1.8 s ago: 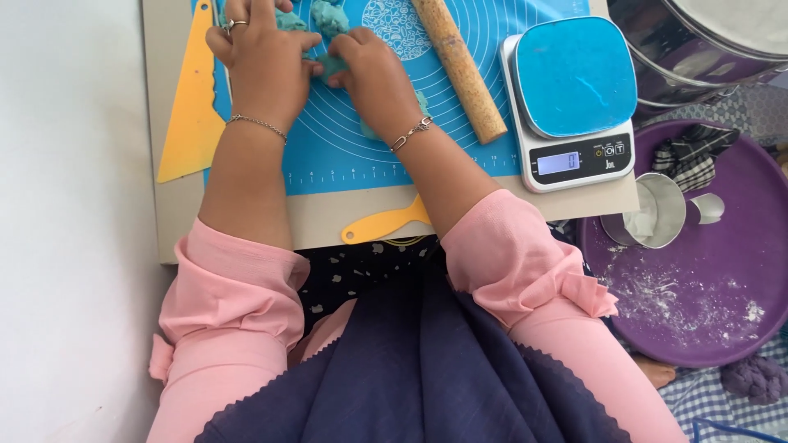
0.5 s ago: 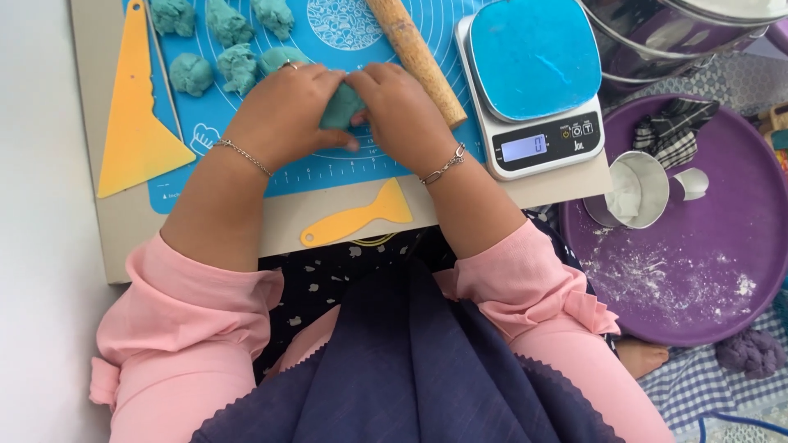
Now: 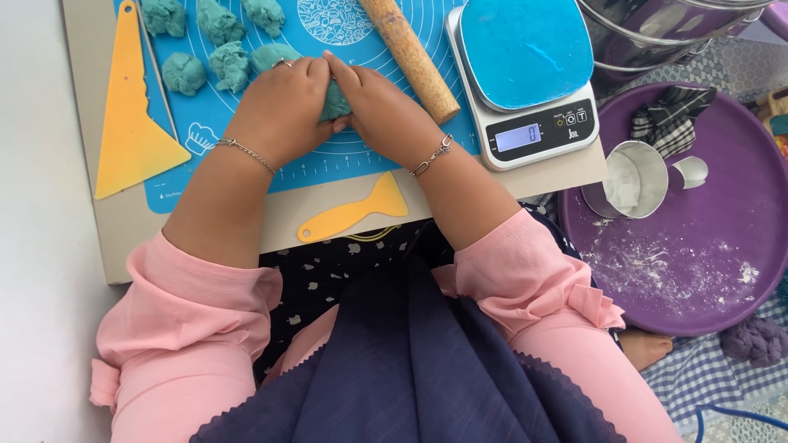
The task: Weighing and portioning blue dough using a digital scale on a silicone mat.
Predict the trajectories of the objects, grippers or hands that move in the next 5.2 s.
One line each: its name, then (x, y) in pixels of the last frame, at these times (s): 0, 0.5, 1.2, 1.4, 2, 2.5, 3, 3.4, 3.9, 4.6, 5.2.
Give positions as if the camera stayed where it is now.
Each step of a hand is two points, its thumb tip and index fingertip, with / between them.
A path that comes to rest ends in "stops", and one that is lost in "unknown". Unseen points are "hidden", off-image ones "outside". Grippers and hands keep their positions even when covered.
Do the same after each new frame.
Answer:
blue dough lump: (335, 101) (326, 80) (339, 87) (340, 90) (339, 108) (331, 121) (341, 118) (377, 145) (372, 155) stops
rough blue dough ball: hidden hidden hidden hidden hidden (399, 22) (435, 21) (490, 18) (535, 58) (534, 65) (534, 65)
left hand: (339, 119)/(319, 74) (339, 107)/(317, 90) (334, 123)/(316, 116) (334, 126)/(319, 120) (328, 144)/(313, 140) (317, 155)/(306, 153) (333, 146)/(315, 133) (361, 150)/(370, 117) (378, 129)/(389, 96) (432, 100)/(439, 94) (351, 186)/(329, 133)
right hand: (343, 123)/(328, 55) (356, 70)/(342, 50) (373, 48)/(363, 39) (379, 43)/(367, 34) (393, 36)/(380, 10) (412, 26)/outside (433, 19)/outside (487, 12)/outside (537, 69)/(549, 29) (413, 176)/(414, 169) (364, 186)/(363, 115)

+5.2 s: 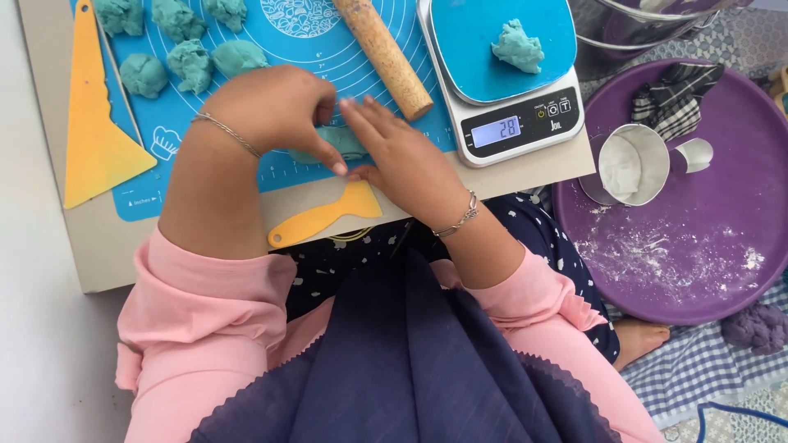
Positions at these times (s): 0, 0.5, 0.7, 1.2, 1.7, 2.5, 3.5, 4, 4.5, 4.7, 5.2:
blue dough lump: (335, 143) (334, 135) (340, 131) (339, 139) (361, 154) (367, 137) hidden hidden hidden hidden (332, 134)
rough blue dough ball: (517, 47) (517, 47) (517, 47) (517, 47) (517, 47) (517, 47) (517, 47) (517, 47) (517, 47) (504, 37) outside
left hand: (336, 178)/(312, 124) (347, 162)/(347, 125) (350, 153)/(347, 122) (365, 151)/(356, 129) (375, 162)/(376, 144) (370, 153)/(380, 126) (408, 128)/(402, 121) (411, 130)/(401, 128) (419, 130)/(433, 116) (419, 127)/(431, 116) (375, 38)/outside
right hand: (350, 177)/(344, 104) (368, 137)/(354, 117) (360, 140)/(353, 114) (383, 139)/(374, 124) (433, 155)/(432, 137) (576, 97)/(610, 58) (485, 162)/(481, 166) (398, 168)/(398, 164) (486, 54)/(510, 8) (502, 56)/(506, 9) outside

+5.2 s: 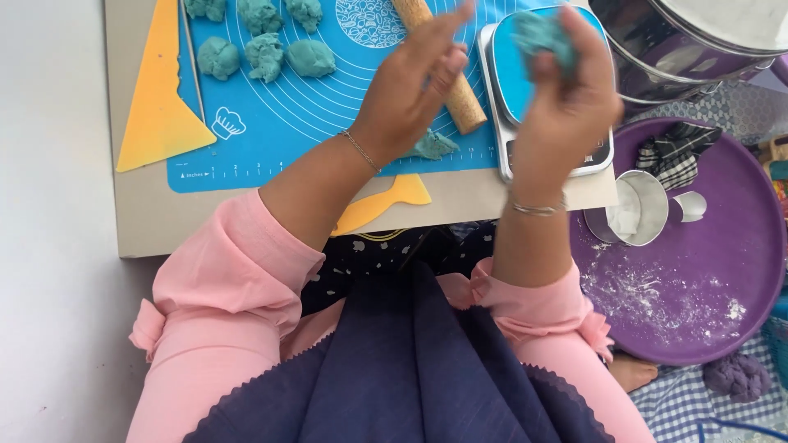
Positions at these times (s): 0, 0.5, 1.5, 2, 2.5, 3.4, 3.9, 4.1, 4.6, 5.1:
blue dough lump: (432, 146) (432, 146) (432, 146) (432, 146) (399, 139) (408, 58) (403, 63) (415, 59) (420, 72) (394, 96)
rough blue dough ball: (543, 42) (373, 12) hidden hidden (226, 104) stops
left hand: (459, 65)/(468, 15) (360, 2)/outside (234, 101)/(240, 92) (224, 93)/(225, 85) (353, 68)/(351, 69) (420, 90)/(412, 53) (408, 87)/(397, 63) (417, 73)/(404, 61) (421, 78)/(407, 89) (408, 101)/(393, 112)
right hand: (539, 43)/(570, 9) (374, 27)/outside (365, 18)/outside (372, 19)/(374, 20) (386, 168)/(393, 105) (391, 34)/(413, 26) (380, 27)/(398, 41) (407, 8)/(420, 16) (431, 2)/(442, 16) unknown

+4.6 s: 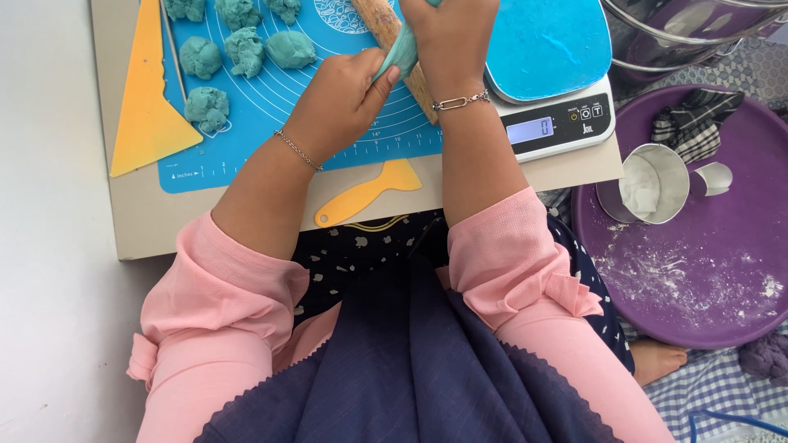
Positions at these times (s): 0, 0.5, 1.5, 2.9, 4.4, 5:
blue dough lump: (392, 64) (361, 94) (372, 121) (360, 124) stops
left hand: (397, 70)/(385, 82) (382, 96)/(369, 108) (385, 126)/(382, 113) (386, 136)/(381, 92) (476, 59)/(491, 31) (522, 88)/(540, 40)

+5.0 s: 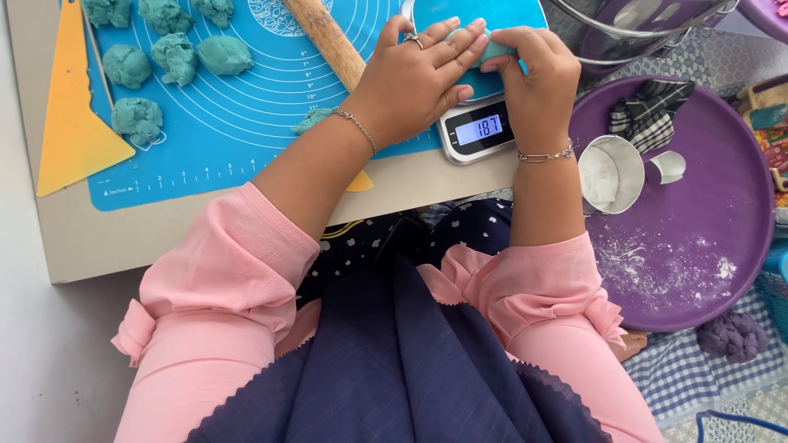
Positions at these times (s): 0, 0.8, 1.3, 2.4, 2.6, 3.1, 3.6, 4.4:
oblong blue dough piece: (492, 52) (479, 52) (485, 53) (467, 55) (462, 54) (473, 57) (473, 57) (480, 53)
small blue dough scrap: hidden hidden hidden (633, 88) (654, 101) (582, 132) (569, 135) hidden
left hand: (474, 84)/(488, 37) (480, 88)/(487, 36) (483, 94)/(484, 40) (493, 116)/(489, 46) (488, 111)/(481, 43) (395, 19)/outside (392, 12)/outside (492, 122)/(499, 62)
right hand: (495, 60)/(494, 37) (522, 64)/(488, 40) (529, 58)/(521, 35) (599, 74)/(605, 61) (628, 88)/(646, 77) (586, 141)/(601, 123) (569, 141)/(584, 130) (523, 68)/(526, 71)

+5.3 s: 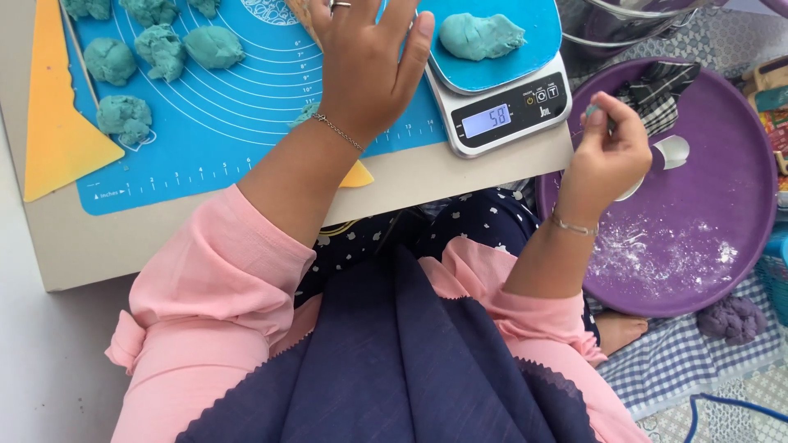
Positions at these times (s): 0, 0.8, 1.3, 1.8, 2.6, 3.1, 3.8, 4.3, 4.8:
small blue dough scrap: (592, 112) hidden hidden hidden (616, 37) (639, 28) (607, 21) (614, 9) hidden
left hand: (427, 14)/outside (459, 54)/(467, 15) (487, 89)/(495, 33) (490, 89)/(494, 35) (489, 86)/(488, 33) unknown
right hand: (593, 112)/(594, 99) (568, 87)/(563, 73) (501, 47)/(508, 28) (504, 42)/(507, 36) (605, 19)/(599, 17) (626, 33)/(664, 3) (602, 17)/(610, 8) (613, 10)/outside (318, 106)/(315, 97)

